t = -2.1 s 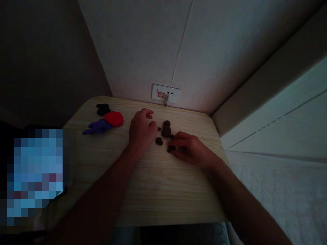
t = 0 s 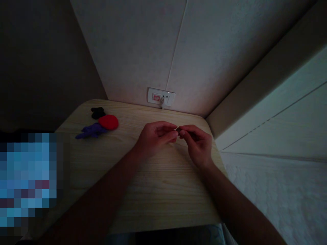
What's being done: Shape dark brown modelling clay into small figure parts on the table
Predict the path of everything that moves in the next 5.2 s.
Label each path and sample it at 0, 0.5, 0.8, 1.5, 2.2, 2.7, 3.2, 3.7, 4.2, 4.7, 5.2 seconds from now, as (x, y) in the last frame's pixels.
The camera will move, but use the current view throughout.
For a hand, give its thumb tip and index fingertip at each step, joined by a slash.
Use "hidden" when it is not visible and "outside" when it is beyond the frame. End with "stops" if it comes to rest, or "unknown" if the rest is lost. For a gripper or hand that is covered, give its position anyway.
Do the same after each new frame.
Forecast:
left hand: (181, 137)/(177, 129) (178, 135)/(177, 129) (179, 136)/(176, 127) (178, 132)/(177, 130) (176, 130)/(175, 130) (176, 131)/(177, 133) (179, 134)/(179, 131) (180, 131)/(177, 131) (180, 133)/(174, 124) (178, 137)/(175, 127) (179, 131)/(176, 127)
right hand: (180, 132)/(179, 130) (177, 133)/(177, 126) (177, 132)/(177, 130) (176, 134)/(175, 128) (175, 134)/(177, 128) (175, 134)/(177, 132) (178, 133)/(179, 130) (179, 133)/(182, 130) (175, 136)/(177, 129) (176, 135)/(181, 128) (178, 135)/(176, 129)

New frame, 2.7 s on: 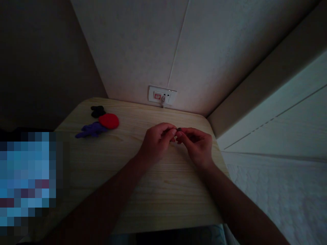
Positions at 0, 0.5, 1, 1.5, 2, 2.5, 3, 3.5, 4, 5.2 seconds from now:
left hand: (178, 130)/(178, 133) (181, 133)/(180, 130) (182, 130)/(178, 130) (181, 132)/(175, 123) (179, 136)/(177, 126) (181, 130)/(178, 126) (179, 131)/(179, 130) (180, 130)/(180, 128) (180, 129)/(176, 123) (183, 130)/(181, 129)
right hand: (176, 134)/(178, 131) (180, 132)/(180, 129) (181, 132)/(184, 130) (176, 136)/(178, 128) (178, 135)/(183, 127) (180, 134)/(178, 128) (177, 133)/(178, 130) (180, 131)/(181, 132) (181, 129)/(182, 129) (182, 132)/(177, 131)

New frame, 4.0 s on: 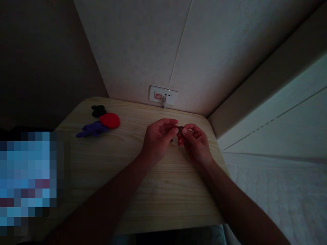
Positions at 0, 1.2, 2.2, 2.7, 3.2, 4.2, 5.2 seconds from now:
left hand: (182, 130)/(177, 123) (185, 130)/(183, 129) (182, 130)/(179, 128) (185, 133)/(186, 131) (185, 127)/(184, 129) (186, 130)/(184, 129) (189, 136)/(178, 128)
right hand: (182, 130)/(183, 130) (183, 133)/(179, 131) (185, 131)/(184, 134) (182, 136)/(184, 137) (184, 136)/(188, 119) (184, 133)/(185, 127) (187, 133)/(181, 132)

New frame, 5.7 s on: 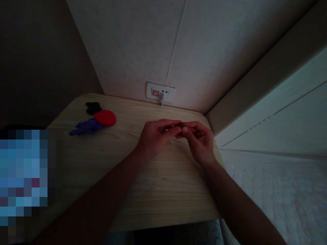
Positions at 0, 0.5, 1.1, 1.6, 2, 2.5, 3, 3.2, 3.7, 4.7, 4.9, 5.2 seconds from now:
left hand: (184, 129)/(182, 122) (181, 127)/(181, 130) (182, 129)/(182, 124) (182, 128)/(181, 125) (180, 125)/(181, 123) (161, 99)/(175, 107) (189, 86)/(205, 88) (174, 87)/(194, 91) (172, 98)/(197, 87) outside outside unknown
right hand: (182, 128)/(182, 125) (176, 134)/(175, 126) (180, 130)/(183, 127) (179, 130)/(180, 127) (180, 129)/(183, 127) (162, 137)/(154, 129) (207, 106)/(185, 80) (186, 134)/(172, 86) (208, 158)/(179, 73) unknown

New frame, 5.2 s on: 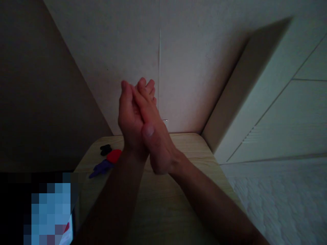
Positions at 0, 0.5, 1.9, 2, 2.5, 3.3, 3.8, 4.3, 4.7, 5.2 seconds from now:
left hand: (120, 82)/(142, 71) (143, 83)/(167, 74) (167, 87)/(179, 76) (117, 76)/(142, 73) (156, 84)/(184, 83) (136, 82)/(146, 81) (146, 82)/(147, 81) (152, 81)/(154, 83) (148, 80)/(151, 83) (147, 77)/(149, 82)
right hand: (134, 130)/(123, 82) (165, 112)/(159, 79) (174, 111)/(166, 80) (119, 140)/(147, 75) (173, 107)/(162, 82) (169, 93)/(165, 107) (159, 113)/(169, 108) (170, 101)/(161, 99) (161, 112)/(162, 113) (160, 111)/(160, 112)

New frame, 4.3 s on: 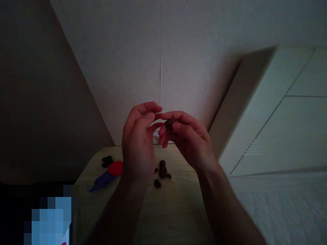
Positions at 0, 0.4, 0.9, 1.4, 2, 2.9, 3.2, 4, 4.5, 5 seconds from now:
dark brown clay lump: (170, 125) (168, 132) (165, 132) (166, 133) (183, 121) (170, 119) (172, 119) (179, 119) (181, 124) (176, 130)
left hand: (154, 108)/(156, 108) (151, 107)/(153, 108) (150, 105)/(151, 107) (152, 107)/(151, 108) (175, 120)/(174, 118) (165, 112)/(163, 102) (155, 105)/(162, 105) (166, 114)/(169, 111) (167, 114)/(167, 108) unknown
right hand: (170, 124)/(162, 120) (162, 136)/(163, 133) (161, 135)/(161, 133) (158, 139)/(160, 130) (192, 104)/(181, 130) (167, 126)/(169, 115) (179, 116)/(177, 113) (182, 115)/(177, 118) (181, 115)/(179, 130) (179, 119)/(164, 131)

